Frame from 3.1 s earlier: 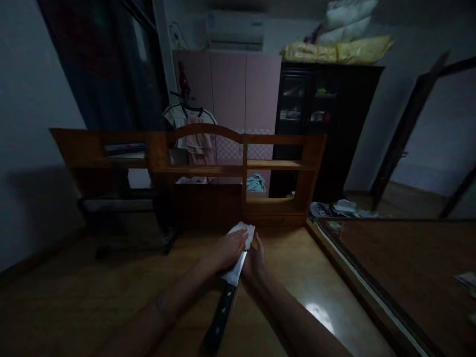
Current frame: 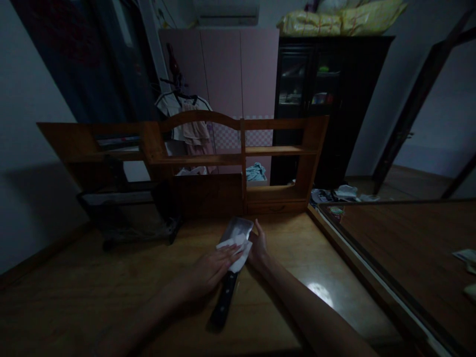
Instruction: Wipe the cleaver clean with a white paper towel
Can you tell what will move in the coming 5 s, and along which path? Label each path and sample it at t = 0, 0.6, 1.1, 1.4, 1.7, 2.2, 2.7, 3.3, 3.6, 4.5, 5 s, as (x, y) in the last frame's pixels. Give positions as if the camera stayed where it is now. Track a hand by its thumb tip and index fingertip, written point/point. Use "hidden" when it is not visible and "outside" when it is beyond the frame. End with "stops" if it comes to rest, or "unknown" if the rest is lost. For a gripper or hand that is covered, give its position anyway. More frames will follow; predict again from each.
white paper towel: (237, 253) (221, 255) (233, 256) (241, 257) (237, 258) (220, 249) (237, 236) (235, 230) (235, 226) (244, 223) (244, 230)
left hand: (231, 265)/(245, 253) (209, 268)/(225, 255) (225, 272)/(241, 259) (236, 270)/(253, 261) (225, 269)/(243, 264) (208, 263)/(223, 249) (237, 248)/(247, 237) (235, 241)/(243, 231) (234, 235)/(241, 226) (246, 230)/(252, 222) (248, 233)/(255, 224)

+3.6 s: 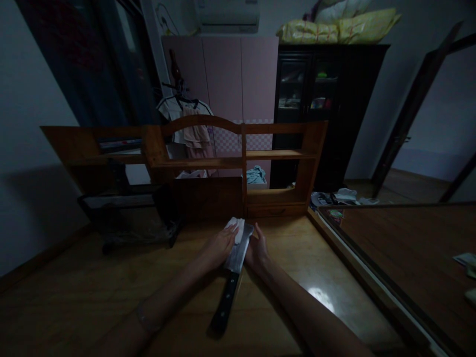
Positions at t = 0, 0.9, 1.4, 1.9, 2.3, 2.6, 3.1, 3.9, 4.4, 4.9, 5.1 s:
white paper towel: (236, 229) (244, 227) (245, 233) (245, 233) (245, 234) (248, 231) (235, 225) (242, 247) (236, 232) (238, 252) (239, 253)
left hand: (234, 238)/(242, 230) (246, 234)/(252, 225) (249, 236)/(255, 228) (249, 236)/(256, 225) (249, 241)/(255, 233) (250, 234)/(257, 226) (234, 234)/(240, 225) (249, 252)/(250, 248) (238, 240)/(243, 232) (232, 247)/(244, 253) (234, 254)/(246, 259)

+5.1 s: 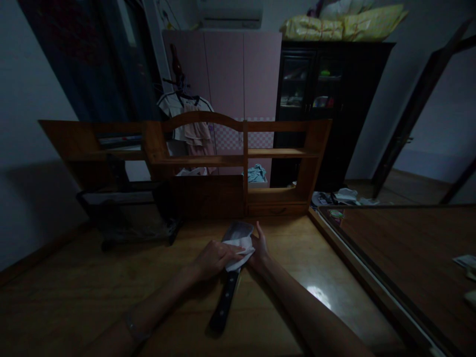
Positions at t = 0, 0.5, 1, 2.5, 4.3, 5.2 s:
white paper towel: (239, 252) (239, 252) (237, 227) (246, 232) hidden (235, 228)
left hand: (235, 252)/(246, 258) (237, 249)/(245, 254) (237, 230)/(243, 228) (250, 234)/(257, 230) unknown

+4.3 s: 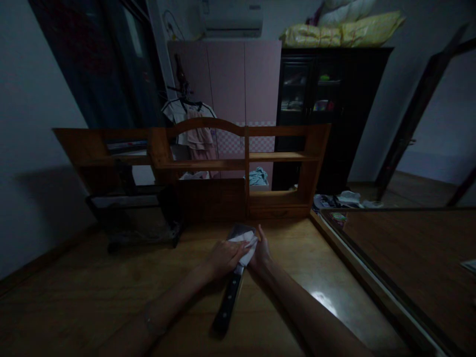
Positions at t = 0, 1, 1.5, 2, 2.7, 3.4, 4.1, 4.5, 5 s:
white paper towel: hidden (237, 231) (237, 240) (236, 251) (233, 249) (224, 238) (237, 255) stops

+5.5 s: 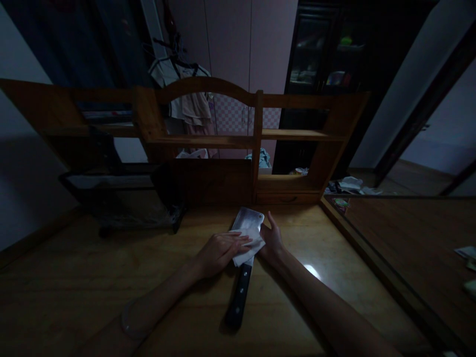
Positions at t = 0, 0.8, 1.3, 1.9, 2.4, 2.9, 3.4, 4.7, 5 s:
white paper towel: (248, 246) (251, 241) (239, 225) (238, 225) (240, 230) (250, 241) (243, 228) (243, 237) (252, 244)
left hand: (240, 246)/(255, 250) (250, 251)/(262, 243) (235, 234)/(244, 224) (236, 233)/(244, 225) (242, 242)/(253, 233) (245, 252)/(259, 244) (238, 242)/(251, 232) (241, 244)/(252, 238) (245, 255)/(260, 249)

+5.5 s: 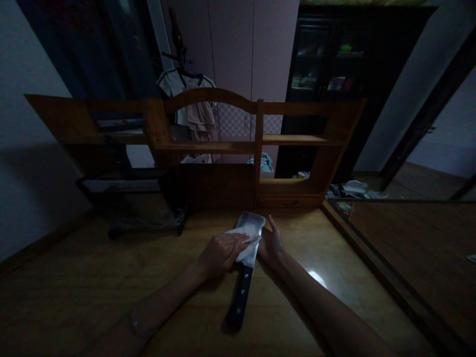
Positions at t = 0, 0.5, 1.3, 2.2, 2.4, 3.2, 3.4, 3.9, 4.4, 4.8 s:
white paper towel: (245, 242) (243, 238) (251, 245) (242, 235) (249, 246) (251, 242) (241, 231) (253, 246) (242, 229) (242, 236)
left hand: (242, 248)/(254, 242) (243, 243)/(253, 239) (247, 251)/(261, 248) (239, 241)/(251, 237) (241, 248)/(257, 248) (250, 251)/(262, 244) (240, 239)/(249, 232) (248, 254)/(262, 248) (235, 236)/(248, 229) (244, 244)/(253, 238)

